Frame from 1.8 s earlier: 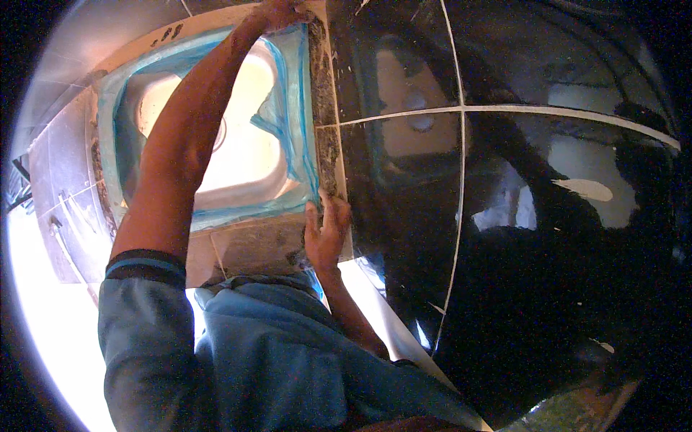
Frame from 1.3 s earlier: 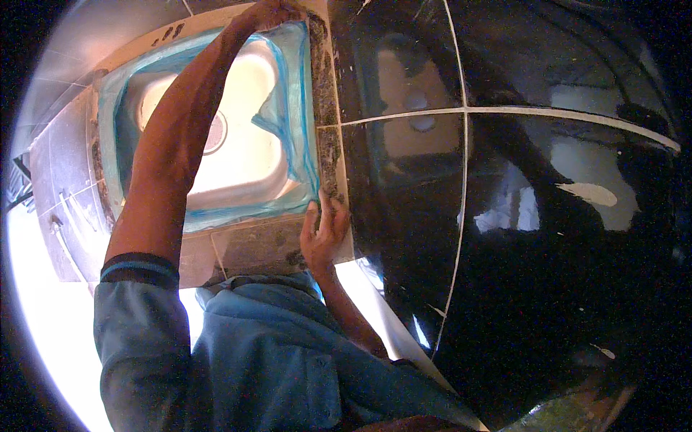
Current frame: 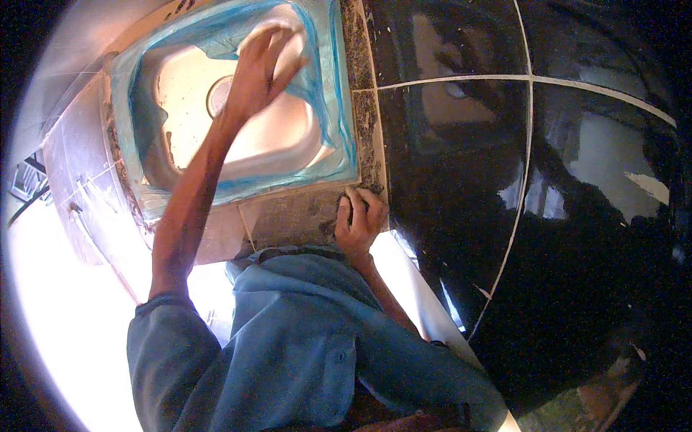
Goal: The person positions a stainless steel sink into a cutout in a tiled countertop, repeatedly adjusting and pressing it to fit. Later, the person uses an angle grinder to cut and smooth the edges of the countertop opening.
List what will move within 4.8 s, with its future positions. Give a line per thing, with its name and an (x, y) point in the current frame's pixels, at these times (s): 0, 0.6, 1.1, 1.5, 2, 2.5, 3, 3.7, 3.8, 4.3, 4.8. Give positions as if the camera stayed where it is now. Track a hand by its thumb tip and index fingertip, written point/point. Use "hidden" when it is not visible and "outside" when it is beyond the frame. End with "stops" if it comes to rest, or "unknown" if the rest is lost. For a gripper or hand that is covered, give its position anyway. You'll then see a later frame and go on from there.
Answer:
stainless steel sink with blue film: (229, 103) (227, 100) (228, 101) (229, 100) (231, 101) (210, 122) (211, 116) (184, 125) (184, 127) (207, 115) (234, 97)
left hand: (299, 63)/(296, 29) (239, 209)/(224, 178) (236, 209)/(222, 180) (235, 209)/(220, 182) (235, 210)/(218, 185) (247, 212)/(224, 190) (280, 194)/(262, 177) (279, 193)/(263, 183) (281, 197)/(260, 185) (266, 198)/(245, 180) (198, 208)/(183, 192)
right hand: (347, 201)/(351, 189) (341, 198)/(352, 181) (332, 192)/(348, 174) (337, 191)/(351, 176) (344, 186)/(361, 170) (355, 189)/(371, 172) (376, 171)/(398, 154) (313, 146)/(332, 122) (284, 137)/(300, 115) (223, 124)/(250, 96) (219, 139)/(255, 104)

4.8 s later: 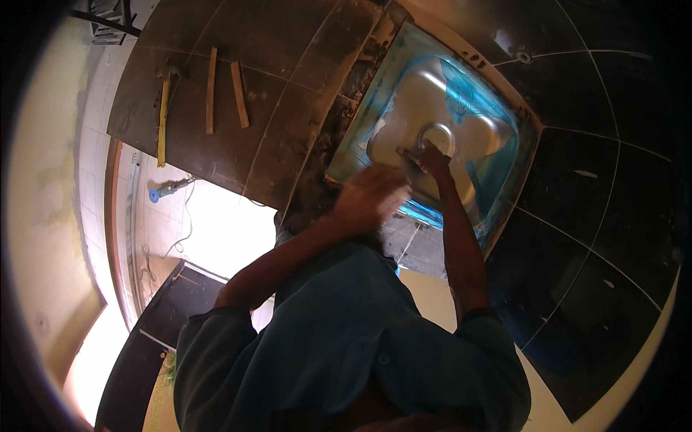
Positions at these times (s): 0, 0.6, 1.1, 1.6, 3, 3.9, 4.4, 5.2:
stainless steel sink with blue film: (437, 138) (434, 133) (432, 134) (439, 140) (420, 134) (435, 140) stops
left hand: (402, 202)/(405, 183) (357, 163)/(347, 126) (346, 154)/(341, 127) (359, 154)/(340, 118) (351, 145)/(331, 111) (318, 140)/(314, 123) (337, 145)/(322, 123) (395, 44)/(368, 24)
right hand: (398, 153)/(423, 146) (400, 155)/(423, 152) (397, 153)/(419, 147) (403, 133)/(415, 136) (396, 125)/(398, 131) (417, 140)/(424, 143) (424, 138)/(433, 145) (420, 143)/(424, 145)

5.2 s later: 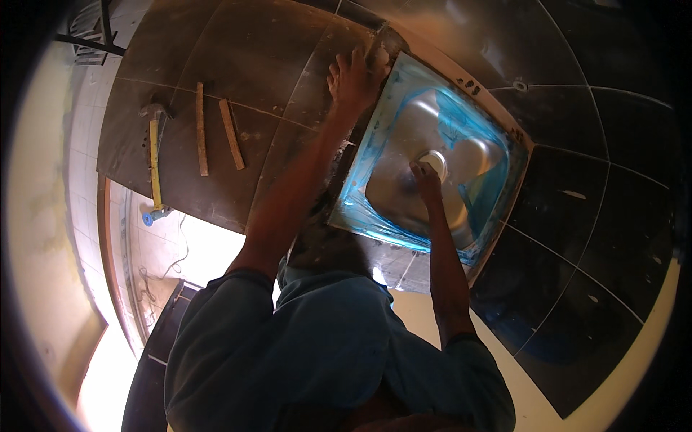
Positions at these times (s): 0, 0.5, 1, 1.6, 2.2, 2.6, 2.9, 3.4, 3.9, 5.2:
stainless steel sink with blue film: (431, 164) (428, 166) (425, 180) (425, 180) (425, 180) (425, 180) (425, 180) (425, 180) (425, 180) (430, 161)
left hand: (387, 71)/(357, 48) (390, 61)/(354, 37) (306, 258)/(285, 216) (302, 255)/(288, 231) (300, 254)/(278, 230) (305, 253)/(289, 231) (306, 251)/(293, 229) (300, 249)/(292, 230) (299, 247)/(295, 229) (342, 249)/(332, 229)
right hand: (412, 164)/(415, 164) (424, 171)/(430, 165) (387, 306)/(384, 307) (374, 281)/(376, 277) (375, 273)/(381, 261) (376, 276)/(382, 265) (374, 274)/(378, 263) (373, 276)/(375, 267) (436, 271)/(433, 259) (404, 181)/(415, 187)

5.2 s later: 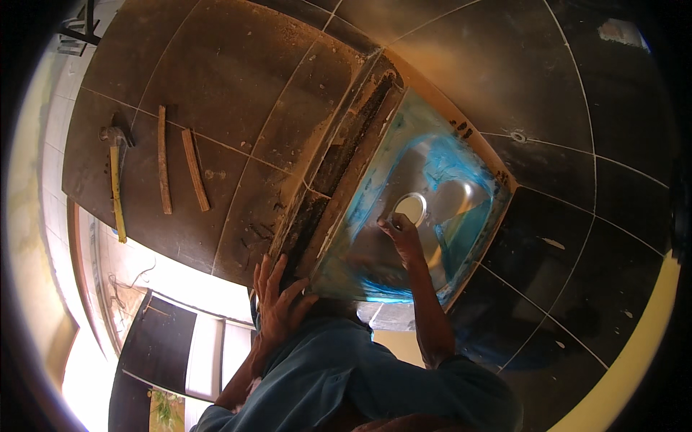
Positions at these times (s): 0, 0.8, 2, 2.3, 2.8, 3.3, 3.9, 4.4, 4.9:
stainless steel sink with blue film: (410, 208) (417, 228) (125, 398) (149, 358) (208, 315) (219, 297) (239, 290) (240, 285) (183, 322)
teal corded angle grinder: (124, 230) (124, 230) (124, 230) (124, 230) (124, 230) hidden hidden hidden (158, 310)
left hand: (313, 298)/(303, 280) (294, 295)/(285, 277) (199, 396)/(196, 381) (203, 389)/(201, 375) (230, 333)/(234, 324) (241, 317)/(249, 309) (263, 312)/(273, 310) (265, 303)/(276, 307) (178, 309)/(183, 289)
right hand: (380, 221)/(390, 225) (386, 228)/(401, 219) (130, 416)/(114, 410) (146, 347)/(138, 330) (236, 303)/(237, 289) (239, 299)/(243, 289) (160, 219)/(157, 209) (139, 220)/(134, 210) (192, 314)/(195, 307)

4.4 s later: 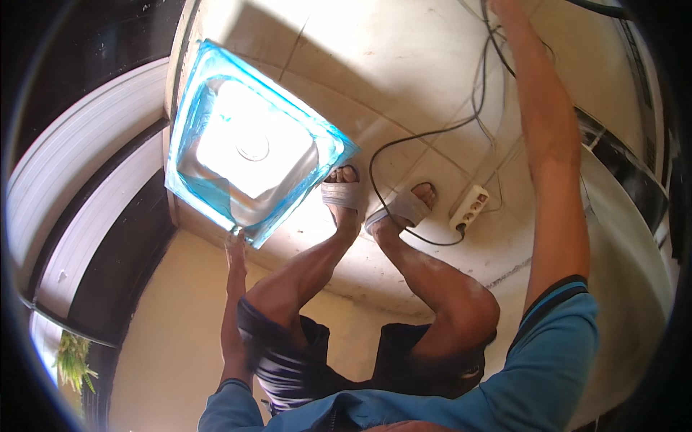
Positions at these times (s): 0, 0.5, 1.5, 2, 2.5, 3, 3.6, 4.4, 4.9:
stainless steel sink with blue film: (251, 144) (184, 303) hidden hidden hidden hidden hidden hidden hidden
teal corded angle grinder: hidden (387, 406) outside outside outside outside outside outside outside
left hand: (241, 229)/(233, 233) (275, 335)/(367, 300) outside outside outside outside outside outside outside
right hand: outside (339, 429)/(347, 402) outside outside outside outside outside outside outside

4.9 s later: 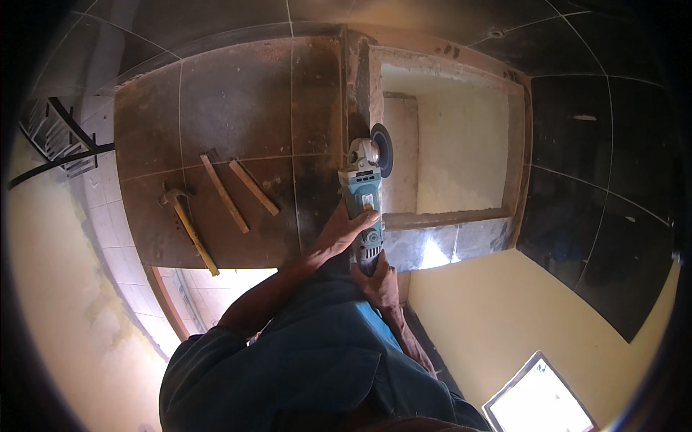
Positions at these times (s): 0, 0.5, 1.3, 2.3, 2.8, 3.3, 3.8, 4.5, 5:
teal corded angle grinder: (364, 197) (364, 186) (365, 179) (363, 162) (363, 158) (362, 154) (362, 150) stops
left hand: (375, 214)/(374, 199) (375, 204)/(371, 186) (374, 192)/(371, 177) (373, 176)/(368, 161) (373, 169)/(371, 157) (372, 164)/(368, 154) (373, 161)/(370, 150) (373, 155)/(370, 148) (374, 152)/(371, 146)
right hand: (353, 266)/(371, 258) (352, 258)/(371, 248) (353, 252)/(372, 237) (351, 238)/(371, 225) (351, 235)/(372, 222) (349, 231)/(370, 216) stops

